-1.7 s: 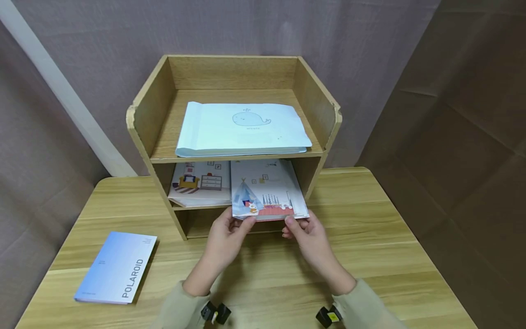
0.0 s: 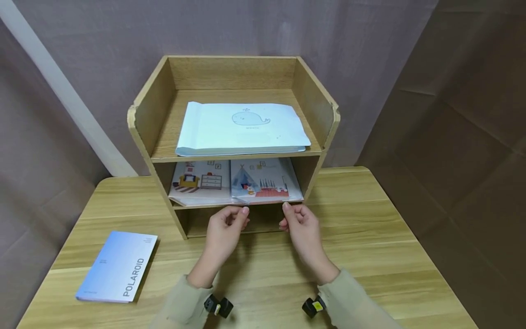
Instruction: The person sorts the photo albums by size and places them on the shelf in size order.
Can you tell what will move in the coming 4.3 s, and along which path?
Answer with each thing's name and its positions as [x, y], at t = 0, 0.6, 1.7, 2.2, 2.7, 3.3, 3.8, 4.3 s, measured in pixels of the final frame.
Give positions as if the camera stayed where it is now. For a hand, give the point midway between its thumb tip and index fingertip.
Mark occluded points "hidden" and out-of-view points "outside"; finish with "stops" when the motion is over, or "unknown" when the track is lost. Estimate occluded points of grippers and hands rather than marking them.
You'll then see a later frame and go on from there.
blue Polaroid photo album: [119, 265] [119, 265] [119, 265] [120, 264] [132, 269] [149, 273] [157, 274] [167, 281]
left hand: [258, 211] [242, 231] [150, 238] [128, 245] [137, 258] [152, 259] [153, 259] [162, 262]
right hand: [294, 208] [269, 225] [198, 254] [186, 259] [185, 260] [183, 264] [189, 264] [201, 264]

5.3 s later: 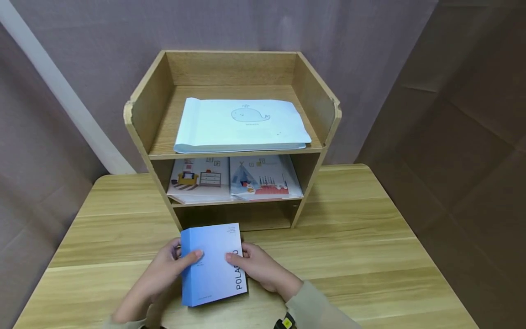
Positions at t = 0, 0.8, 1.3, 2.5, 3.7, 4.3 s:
blue Polaroid photo album: [213, 263] [226, 258] [236, 241] [232, 233] [215, 218] [211, 211]
left hand: [209, 244] [219, 240] [230, 249] [217, 243] [207, 240] [206, 232]
right hand: [234, 251] [251, 257] [261, 246] [254, 255] [244, 236] [243, 227]

